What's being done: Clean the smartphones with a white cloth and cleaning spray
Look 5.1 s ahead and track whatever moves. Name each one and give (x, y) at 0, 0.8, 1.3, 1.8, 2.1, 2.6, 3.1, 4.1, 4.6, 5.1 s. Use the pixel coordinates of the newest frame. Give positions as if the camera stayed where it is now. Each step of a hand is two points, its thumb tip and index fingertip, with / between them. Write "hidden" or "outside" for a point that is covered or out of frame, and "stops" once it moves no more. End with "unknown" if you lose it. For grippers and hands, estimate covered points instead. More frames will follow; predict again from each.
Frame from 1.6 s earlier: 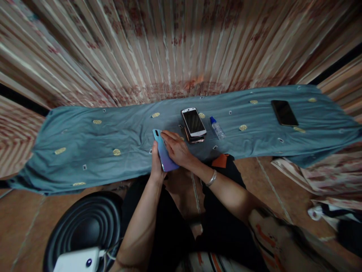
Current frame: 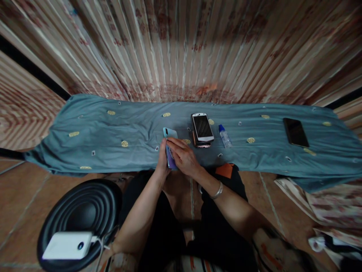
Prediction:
blue-purple gradient smartphone: (172, 148) (172, 150) (169, 147) (165, 144) (169, 147) (175, 150) (173, 149) (164, 144) (165, 143) (170, 144)
right hand: (172, 150)/(162, 141) (175, 140)/(168, 131) (171, 149)/(163, 140) (169, 155)/(159, 147) (170, 151)/(161, 141) (173, 143)/(165, 131) (176, 139)/(170, 130) (174, 150)/(167, 140) (173, 158)/(164, 148) (174, 151)/(165, 140)

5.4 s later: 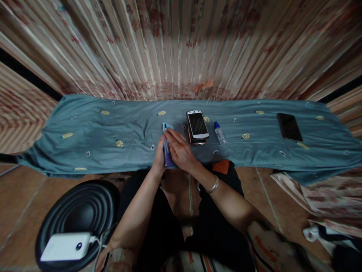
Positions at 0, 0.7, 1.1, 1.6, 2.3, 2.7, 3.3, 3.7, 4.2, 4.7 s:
blue-purple gradient smartphone: (169, 145) (173, 147) (174, 148) (171, 146) (164, 142) (159, 141) (159, 141) (160, 142) (166, 143) (164, 143)
small white cloth: hidden hidden hidden hidden (171, 147) (170, 152) (165, 155) (160, 156) (164, 149) (166, 148)
left hand: (163, 137)/(170, 134) (168, 138)/(175, 137) (170, 137)/(176, 139) (166, 137)/(171, 133) (155, 133)/(166, 130) (150, 131)/(163, 132) (148, 133)/(163, 133) (150, 134)/(163, 136) (159, 135)/(166, 138) (156, 133)/(163, 138)
right hand: (170, 145)/(162, 132) (175, 137)/(167, 124) (177, 134)/(168, 123) (177, 134)/(171, 124) (172, 145)/(166, 137) (171, 153)/(165, 147) (167, 158)/(160, 153) (161, 159)/(155, 153) (166, 148)/(159, 141) (167, 147)/(160, 140)

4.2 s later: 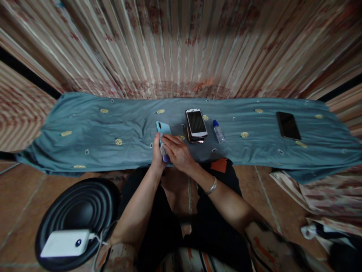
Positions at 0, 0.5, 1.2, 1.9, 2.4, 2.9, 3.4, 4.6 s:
blue-purple gradient smartphone: (165, 141) (162, 141) (161, 139) (166, 130) (166, 133) (169, 138) (173, 141) (176, 145)
small white cloth: (162, 147) (164, 146) (163, 147) (179, 153) (180, 138) (178, 138) (180, 132) (174, 126)
left hand: (158, 133)/(165, 136) (154, 131)/(162, 136) (153, 130)/(164, 133) (155, 130)/(158, 130) (157, 130)/(156, 132) (164, 132)/(163, 133) (166, 134)/(166, 134) (172, 137)/(172, 138)
right hand: (164, 146)/(158, 139) (166, 145)/(159, 138) (162, 159)/(157, 146) (178, 144)/(174, 138) (179, 142)/(175, 135) (178, 141)/(174, 133) (181, 137)/(176, 125) (176, 136)/(170, 124)

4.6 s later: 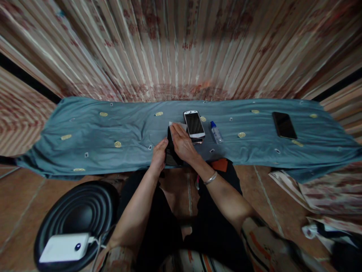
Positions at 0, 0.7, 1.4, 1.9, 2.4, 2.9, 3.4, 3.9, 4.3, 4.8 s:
blue-purple gradient smartphone: (175, 147) (173, 147) (171, 145) (169, 143) (166, 141) (162, 139) (160, 137) (158, 136) (162, 138) (166, 141)
small white cloth: (173, 128) (172, 130) (171, 136) (169, 140) (166, 143) (164, 145) (165, 145) (167, 144) (167, 144) (168, 141)
left hand: (170, 139)/(170, 139) (164, 136)/(170, 137) (157, 133)/(167, 137) (154, 132)/(164, 138) (149, 131)/(163, 136) (143, 130)/(158, 132) (141, 130)/(155, 130) (139, 130)/(153, 131) (145, 130)/(159, 132) (150, 130)/(164, 133)
right hand: (174, 138)/(168, 126) (172, 142)/(163, 131) (169, 150)/(160, 140) (168, 154)/(158, 145) (166, 157)/(154, 150) (164, 160)/(153, 153) (166, 159)/(156, 153) (168, 158)/(158, 152) (169, 155)/(160, 148) (170, 151)/(161, 144)

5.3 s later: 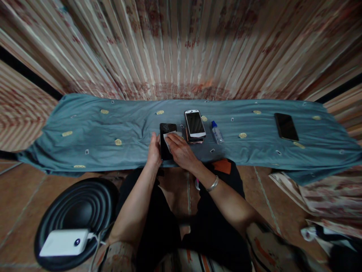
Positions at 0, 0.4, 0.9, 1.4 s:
right hand: (171, 147)/(163, 138) (172, 144)/(163, 135) (172, 140)/(164, 132) (172, 139)/(166, 131)

